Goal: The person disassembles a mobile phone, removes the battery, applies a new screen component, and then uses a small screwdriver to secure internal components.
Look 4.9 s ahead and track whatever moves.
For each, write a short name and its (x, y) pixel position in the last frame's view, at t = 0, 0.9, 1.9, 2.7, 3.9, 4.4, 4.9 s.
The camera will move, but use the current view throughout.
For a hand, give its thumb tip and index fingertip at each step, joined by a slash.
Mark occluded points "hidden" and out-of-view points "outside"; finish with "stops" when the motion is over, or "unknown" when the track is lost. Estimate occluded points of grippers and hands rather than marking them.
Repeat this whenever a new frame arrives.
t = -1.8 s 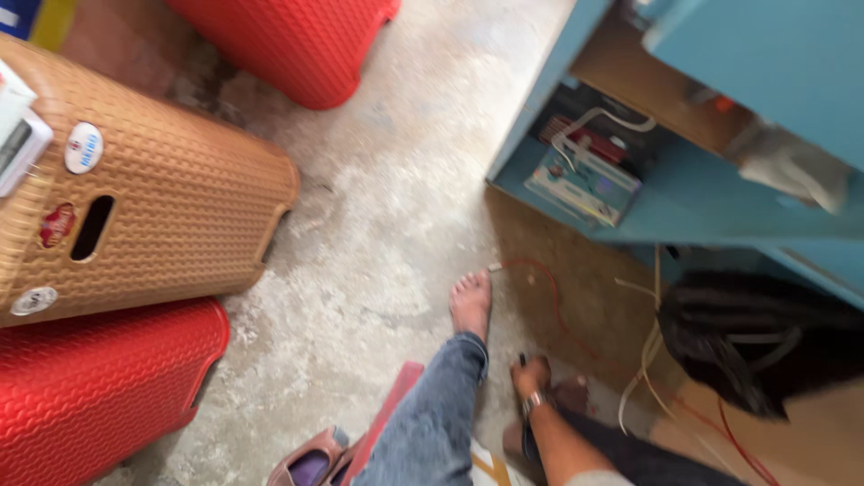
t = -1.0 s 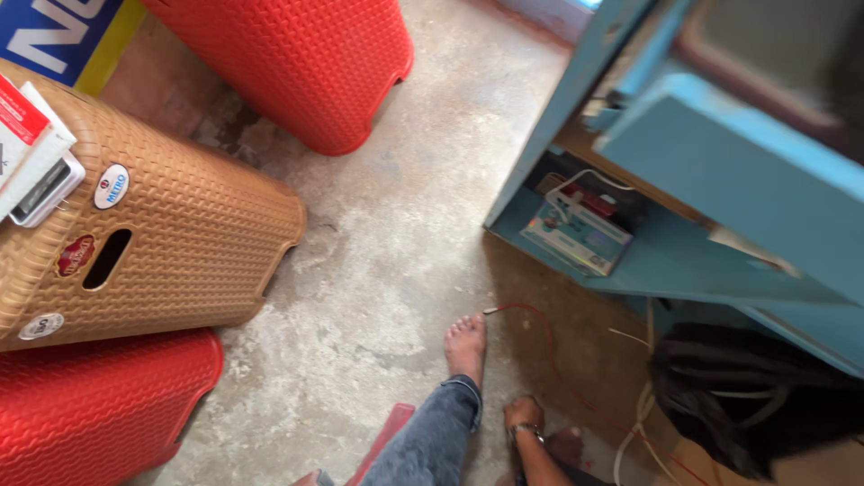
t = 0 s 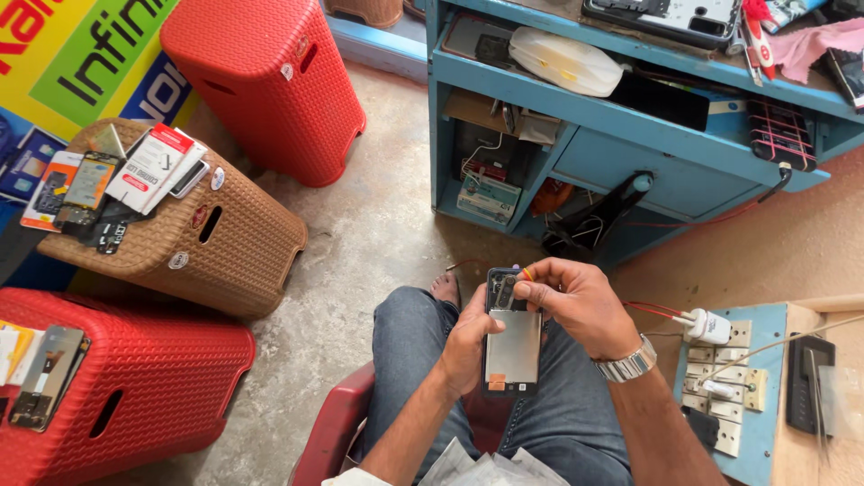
small camera lens cover: (506, 290) (506, 294) (506, 295) (504, 288) (494, 281) (487, 283) (483, 278)
orange rubber band: (525, 275) (524, 289) (527, 285) (523, 270) (515, 259) (548, 275) (534, 278)
left hand: (496, 324)/(515, 284) (498, 306)/(511, 285) (495, 305)/(516, 284) (488, 295)/(524, 285) (500, 292)/(515, 289) (492, 292)/(506, 292) (489, 281)/(505, 278)
right hand: (521, 285)/(518, 283) (534, 291)/(523, 291) (519, 303)/(527, 292) (522, 284)/(527, 282) (508, 280)/(514, 260) (539, 293)/(540, 268) (525, 290)/(528, 264)

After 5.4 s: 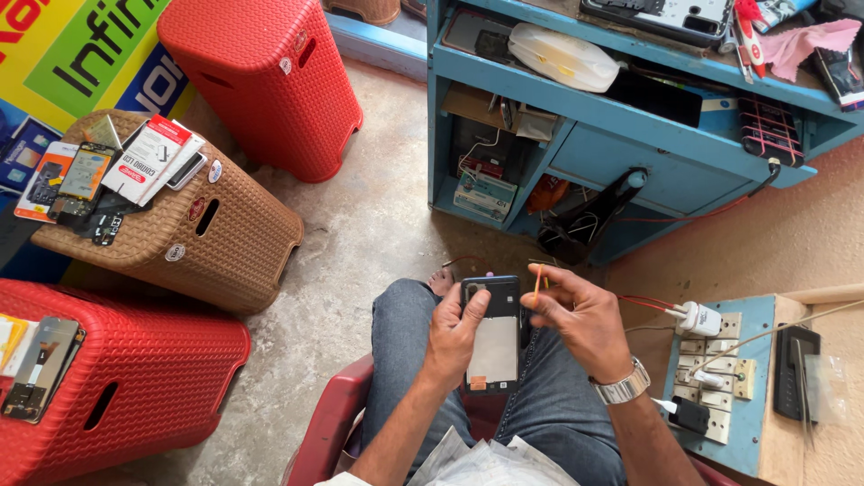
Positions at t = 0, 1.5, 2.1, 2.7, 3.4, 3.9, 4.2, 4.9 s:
black opened smartphone: (491, 335) (477, 285) (515, 278) (530, 268) (491, 269) (492, 265) (487, 263) (482, 266)
small camera lens cover: (473, 290) hidden (485, 231) (506, 214) (469, 223) (470, 220) (463, 218) (459, 222)
orange rubber band: (537, 279) (481, 282) (523, 275) (537, 267) (495, 267) (495, 265) (491, 261) (486, 265)
left hand: (484, 294)/(494, 292) (444, 249)/(455, 237) (495, 231)/(507, 225) (515, 219)/(534, 207) (478, 227)/(498, 223) (477, 223)/(499, 222) (472, 223)/(492, 222) (465, 224)/(481, 215)
right hand: (534, 295)/(534, 267) (536, 323)/(513, 323) (550, 305)/(524, 302) (557, 300)/(532, 302) (799, 93)/(794, 83) (731, 42)/(749, 31) (772, 3)/outside outside

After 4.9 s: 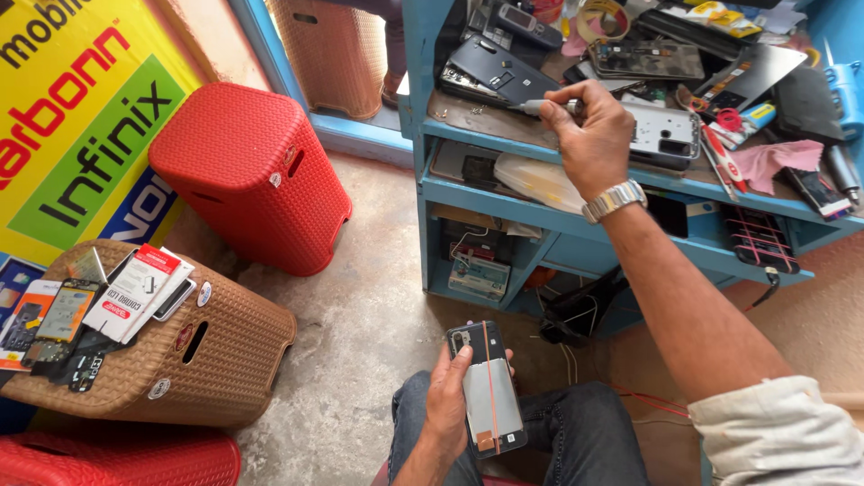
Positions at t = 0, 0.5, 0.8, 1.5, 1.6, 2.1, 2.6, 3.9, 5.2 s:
black opened smartphone: (487, 389) (486, 389) (483, 389) (512, 438) (511, 441) (509, 445) (505, 445) (502, 444) (498, 430)
small camera lens cover: (460, 342) (460, 341) (455, 341) (487, 374) (487, 375) (484, 381) (481, 380) (491, 397) (490, 393)
orange rubber band: (491, 387) (490, 387) (484, 388) (514, 436) (514, 440) (512, 443) (507, 444) (507, 424) hidden
small silver screwdriver: (547, 107) (521, 101) (555, 172) (558, 396) (556, 400) (550, 408) (546, 413) (530, 415) (527, 412)
left hand: (466, 345)/(481, 331) (467, 345)/(479, 339) (458, 347)/(452, 321) (501, 399)/(512, 386) (501, 399)/(511, 391) (495, 400)/(507, 397) (492, 400)/(503, 398) (499, 410)/(495, 385) (497, 408)/(482, 371)
right hand: (542, 102)/(551, 99) (511, 96)/(519, 95) (562, 177)/(568, 172) (585, 392)/(576, 388) (583, 396)/(574, 392) (573, 413)/(566, 401) (566, 427)/(563, 408) (528, 424)/(541, 404) (517, 417)/(523, 392)

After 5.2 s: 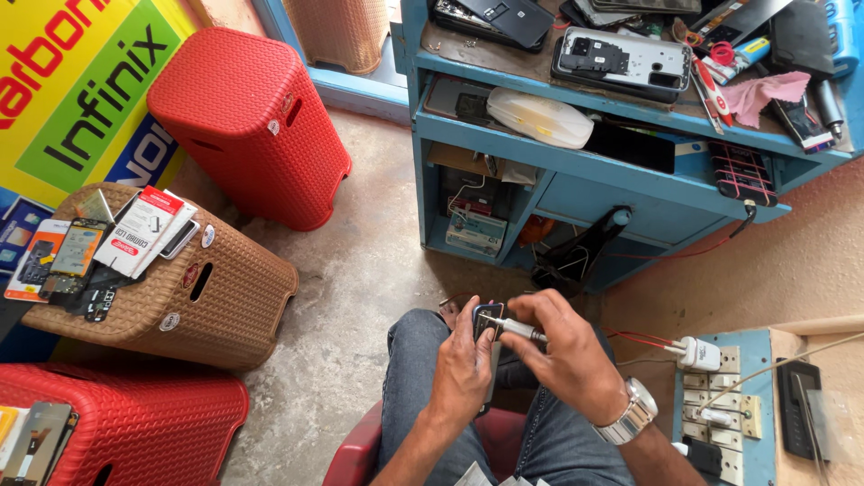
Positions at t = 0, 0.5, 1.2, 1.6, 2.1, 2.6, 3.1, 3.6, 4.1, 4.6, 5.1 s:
black opened smartphone: (490, 351) (492, 348) (490, 351) (473, 364) (467, 357) (456, 343) (485, 369) (481, 374) stops
small camera lens cover: (483, 317) (485, 316) (481, 311) (456, 311) (449, 308) (432, 293) (463, 314) (464, 318) (464, 320) (465, 330) (465, 335)
orange rubber band: hidden hidden (492, 344) (477, 362) (471, 356) (458, 343) (487, 369) (486, 374) stops
small silver screwdriver: (517, 328) (509, 324) (523, 313) (533, 99) (506, 41) (512, 200) (523, 355) (524, 363) (523, 364) (516, 374) (499, 376)
left hand: (490, 330)/(476, 299) (489, 328)/(477, 295) (485, 323)/(471, 290) (457, 320)/(461, 308) (449, 315)/(457, 310) (438, 312)/(451, 295) (476, 340)/(484, 326) (473, 342)/(483, 339) (475, 345)/(485, 344) (481, 352)/(459, 301) (475, 351)/(429, 298)
right hand: (507, 332)/(514, 310) (508, 324)/(513, 306) (518, 308)/(525, 295) (537, 106)/(543, 102) (499, 40)/(506, 31) (528, 214)/(531, 201) (514, 365)/(518, 344) (516, 373)/(517, 352) (517, 374)/(517, 352) (509, 382)/(509, 364) (492, 383)/(492, 362)

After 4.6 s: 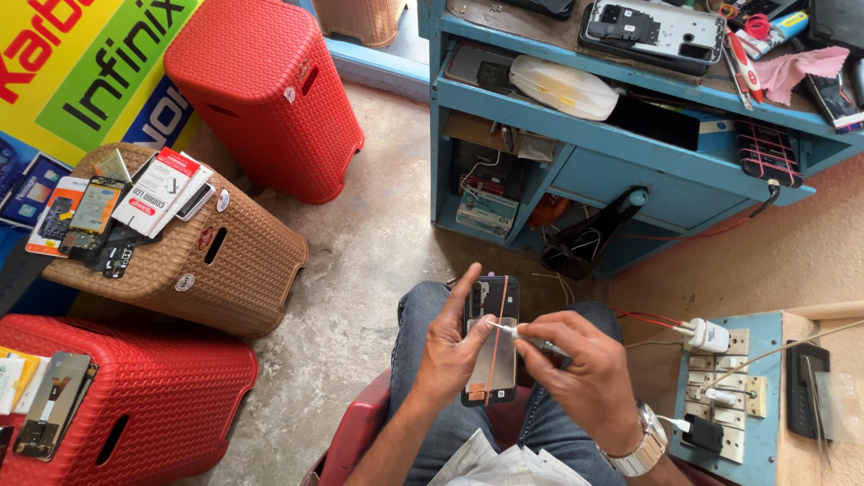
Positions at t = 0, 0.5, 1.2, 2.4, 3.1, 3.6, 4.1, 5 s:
black opened smartphone: (491, 342) (489, 340) (483, 302) (478, 287) (477, 291) (473, 292) (471, 300) (469, 299)
small camera lens cover: (479, 296) (479, 301) (478, 275) (474, 266) hidden hidden hidden hidden
orange rubber band: (495, 342) (494, 340) hidden hidden (480, 290) (476, 291) (473, 298) (473, 298)
small silver screwdriver: (529, 339) (512, 340) (495, 306) (494, 293) (559, 79) (536, 5) (525, 18) (550, 3)
left hand: (494, 318)/(475, 267) (488, 317)/(444, 263) (484, 294)/(447, 242) (478, 285)/(444, 233) (472, 269)/(466, 234) (469, 269)/(465, 241) (467, 275)/(464, 247) (467, 275)/(465, 248)
right hand: (522, 346)/(523, 329) (504, 346)/(506, 326) (495, 314)/(498, 295) (486, 290)/(490, 268) (557, 92)/(566, 85) (528, 13)/outside (526, 29)/(514, 13) (550, 24)/(539, 5)

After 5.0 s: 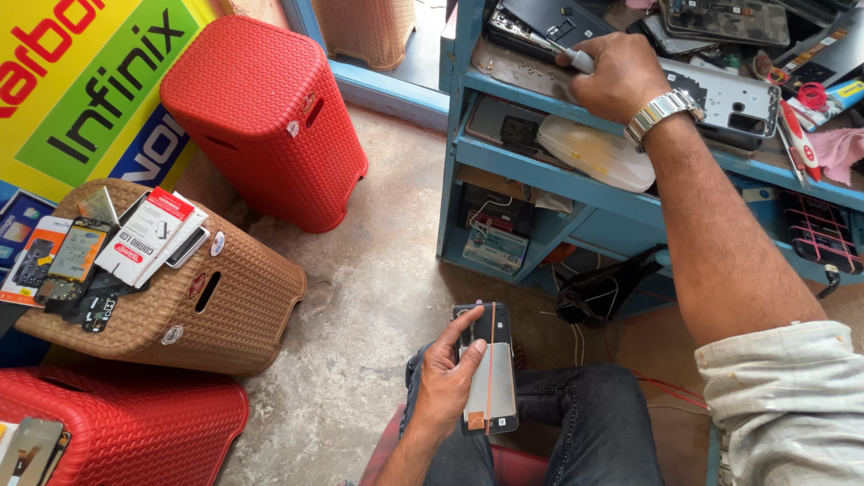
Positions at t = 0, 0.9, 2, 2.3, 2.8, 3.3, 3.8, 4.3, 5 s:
black opened smartphone: (486, 369) (484, 364) (522, 396) (527, 405) (522, 401) (520, 401) (521, 402) (516, 395) (515, 382)
orange rubber band: (490, 367) (488, 363) (526, 397) (532, 404) (525, 402) (525, 402) (524, 402) (521, 395) hidden
small silver screwdriver: (578, 59) (583, 77) (559, 375) (565, 384) (559, 379) (567, 388) (565, 390) (572, 373) (552, 360)
left hand: (484, 343)/(482, 311) (483, 340)/(479, 307) (510, 355)/(531, 353) (524, 365)/(538, 363) (523, 366)/(535, 364) (520, 361)/(530, 365) (520, 361)/(531, 364) (523, 368)/(529, 363) (526, 374)/(529, 367)
right hand: (576, 80)/(565, 59) (569, 84)/(584, 69) (550, 382)/(544, 362) (555, 390)/(549, 372) (563, 387)/(550, 381) (553, 394)/(555, 375) (548, 396)/(557, 373) (559, 377)/(566, 358) (550, 362)/(556, 342)

